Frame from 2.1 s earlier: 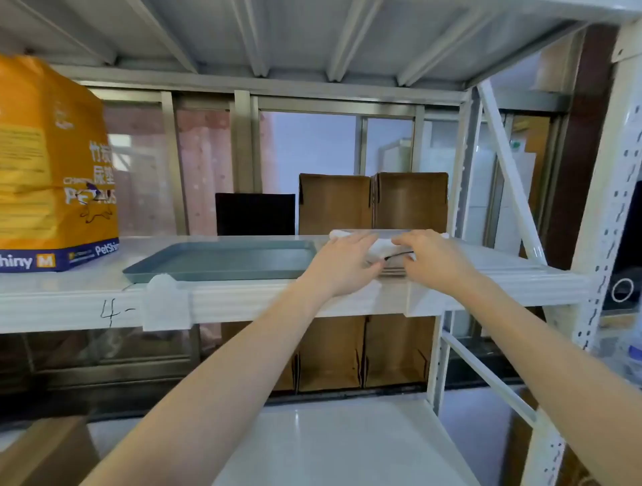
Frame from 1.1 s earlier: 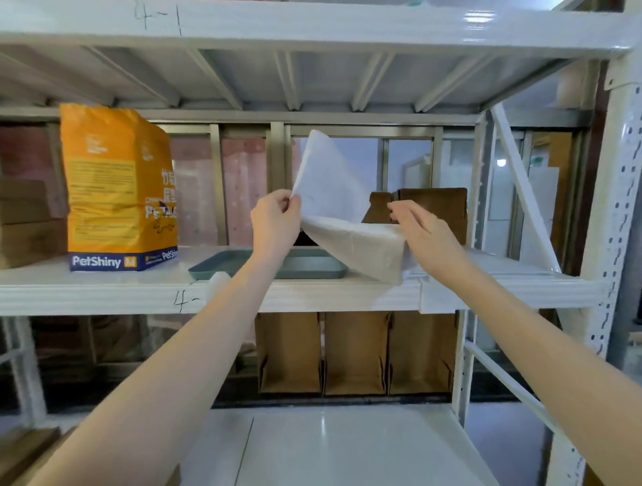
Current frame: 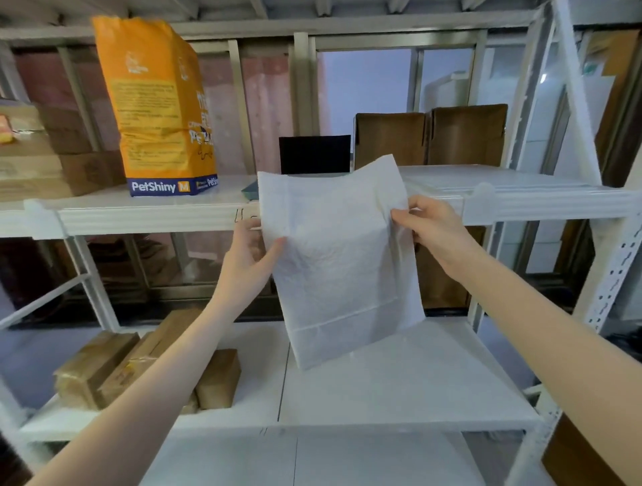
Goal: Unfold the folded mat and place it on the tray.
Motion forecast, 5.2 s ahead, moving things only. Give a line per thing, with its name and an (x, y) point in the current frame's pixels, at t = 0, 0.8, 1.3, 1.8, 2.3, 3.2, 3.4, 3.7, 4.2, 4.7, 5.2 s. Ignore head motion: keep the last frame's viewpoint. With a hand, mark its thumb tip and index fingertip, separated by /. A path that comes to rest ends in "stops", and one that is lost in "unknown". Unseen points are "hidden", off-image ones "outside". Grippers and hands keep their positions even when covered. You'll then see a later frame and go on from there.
white and gray pet pad mat: (341, 261) (363, 405) (303, 362) (321, 422) (381, 434) (291, 338) (277, 338) (246, 383) (260, 370) (338, 384) (340, 365)
left hand: (284, 236)/(265, 219) (315, 283)/(320, 246) (266, 263)/(283, 249) (338, 364)/(340, 290) (356, 341)/(338, 334) (255, 247)/(266, 252) (246, 249)/(261, 250) (263, 244)/(293, 254) (285, 234)/(302, 221) (270, 267)/(274, 263) (236, 244)/(264, 220)
right hand: (390, 211)/(385, 213) (328, 281)/(336, 264) (356, 263)/(347, 228) (354, 256)/(334, 258) (361, 257)/(350, 236) (354, 251)/(360, 258) (353, 254)/(349, 265) (264, 286)/(283, 310) (305, 308)/(310, 277) (313, 312)/(324, 298) (347, 310)/(363, 295)

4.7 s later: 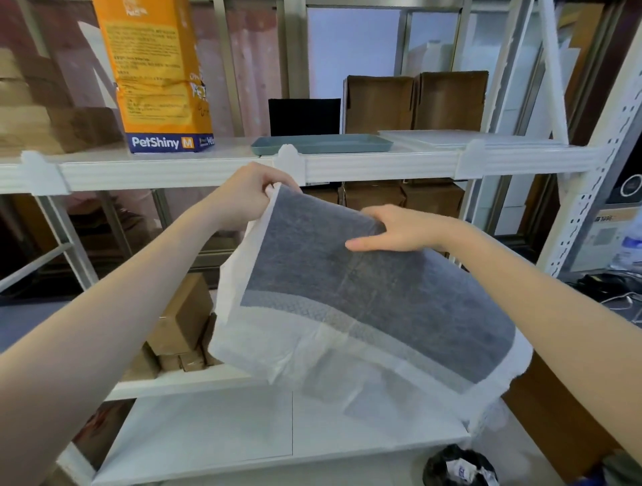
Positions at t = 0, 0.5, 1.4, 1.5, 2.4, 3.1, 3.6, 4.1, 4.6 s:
white and gray pet pad mat: (366, 306) (366, 291) (371, 288) (369, 288) (347, 299) (352, 295) (344, 280) (347, 290) (317, 284)
left hand: (301, 209)/(303, 206) (269, 188)/(298, 164) (332, 242)/(315, 228) (328, 246)/(312, 229) (319, 245)/(305, 228) (320, 231)/(316, 239) (327, 230)/(327, 231) (318, 209)/(349, 217) (320, 206)/(343, 204)
right hand: (344, 246)/(348, 238) (370, 246)/(380, 235) (403, 248)/(408, 250) (399, 252)/(403, 252) (374, 238)/(399, 243) (371, 241)/(374, 232) (368, 224)/(387, 236) (338, 232)/(341, 244) (368, 255)/(360, 205)

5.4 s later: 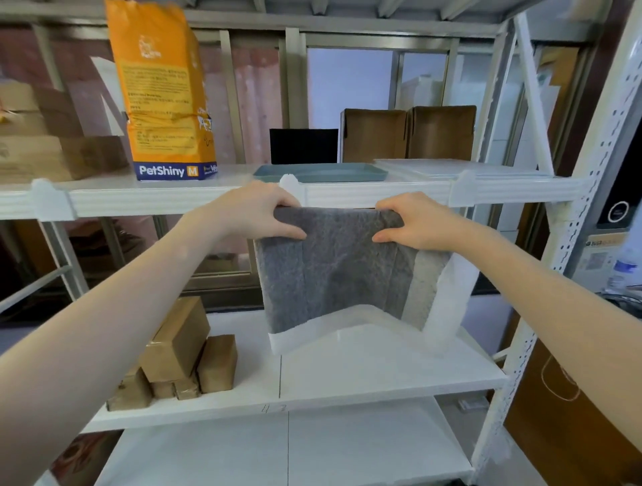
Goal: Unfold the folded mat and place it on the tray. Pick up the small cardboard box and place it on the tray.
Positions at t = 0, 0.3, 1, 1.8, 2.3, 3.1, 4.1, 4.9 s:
white and gray pet pad mat: (356, 271) (345, 216) (327, 133) (316, 165) (323, 170) (330, 174) (312, 172) (293, 169)
left hand: (310, 232)/(302, 228) (302, 155)/(298, 156) (267, 86)/(275, 78) (288, 170)/(292, 166) (300, 165)/(300, 173) (284, 157)/(286, 161) (300, 176)/(295, 171) (283, 167)/(269, 135)
right hand: (367, 235)/(370, 228) (383, 184)/(375, 176) (372, 88)/(362, 92) (361, 164)/(349, 162) (350, 163)/(346, 173) (288, 169)/(282, 163) (324, 163)/(316, 167) (308, 163)/(300, 137)

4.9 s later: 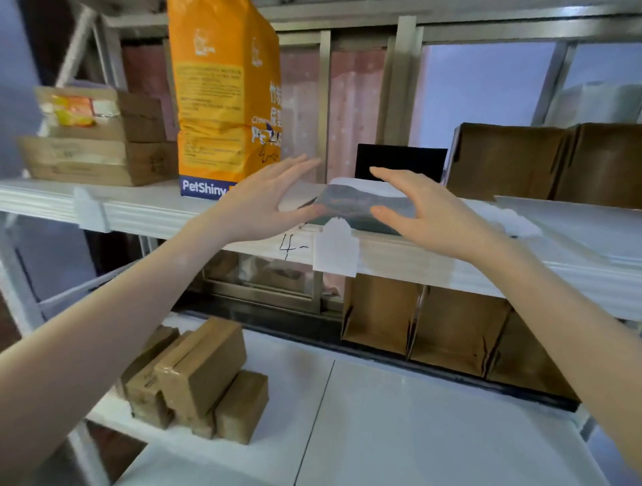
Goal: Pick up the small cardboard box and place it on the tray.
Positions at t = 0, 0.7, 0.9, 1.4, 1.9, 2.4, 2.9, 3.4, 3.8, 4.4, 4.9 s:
small plain cardboard box: (242, 406) (242, 406) (242, 406) (242, 406) (242, 406) (259, 402) (287, 389) (324, 368) (357, 374) (399, 364) (431, 313)
left hand: (329, 207)/(323, 155) (149, 295)/(159, 251) (163, 334)/(175, 287) (203, 412)/(221, 370) (228, 431)/(235, 394) (237, 432)/(247, 406) (256, 404)/(259, 362) (289, 383)/(301, 309) (329, 395)/(351, 317) (355, 297)/(354, 320) (362, 243)/(368, 293)
right hand: (370, 205)/(367, 162) (145, 294)/(143, 250) (171, 329)/(172, 288) (228, 399)/(241, 361) (235, 428)/(250, 393) (239, 426)/(269, 392) (279, 402)/(303, 372) (322, 404)/(336, 334) (368, 405)/(388, 315) (430, 446)/(450, 313) (476, 406)/(519, 248)

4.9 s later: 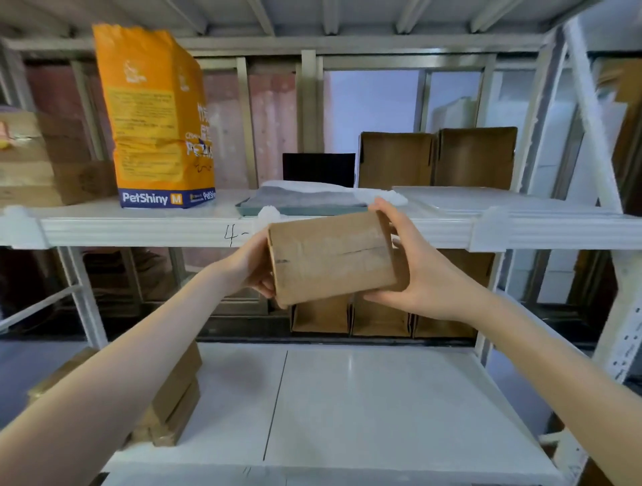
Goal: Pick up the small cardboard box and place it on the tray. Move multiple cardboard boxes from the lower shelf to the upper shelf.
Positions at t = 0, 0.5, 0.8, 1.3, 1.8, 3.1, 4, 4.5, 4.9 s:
small plain cardboard box: (336, 258) (345, 175) (343, 134) (318, 157) (312, 181) (307, 179) stops
larger cardboard box with white shipping label: (173, 386) (173, 386) (173, 386) (173, 386) (173, 386) (173, 386) (173, 386) (171, 370) (209, 359)
left hand: (285, 220)/(297, 259) (272, 151)/(283, 153) (304, 146)/(302, 121) (285, 163)/(273, 126) (287, 187)/(277, 148) (135, 256)/(122, 217) (129, 374)/(123, 350) (145, 361)/(143, 351) (167, 339)/(179, 333)
right hand: (360, 295)/(368, 201) (356, 214)/(396, 132) (349, 159)/(387, 103) (325, 165)/(353, 118) (323, 172)/(350, 147) (147, 280)/(147, 223) (133, 387)/(159, 348) (140, 376)/(179, 349) (183, 339)/(210, 325)

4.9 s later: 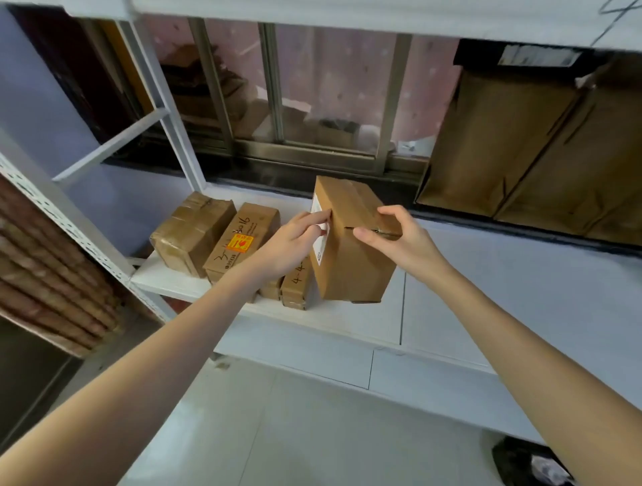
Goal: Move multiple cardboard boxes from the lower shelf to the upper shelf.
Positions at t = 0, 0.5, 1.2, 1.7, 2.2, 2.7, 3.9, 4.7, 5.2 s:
larger cardboard box with white shipping label: (353, 240) (534, 293) outside hidden hidden hidden outside outside outside
left hand: (325, 219)/(331, 208) (562, 315)/(553, 192) outside unknown
right hand: (353, 226)/(375, 203) (604, 275)/(595, 222) unknown

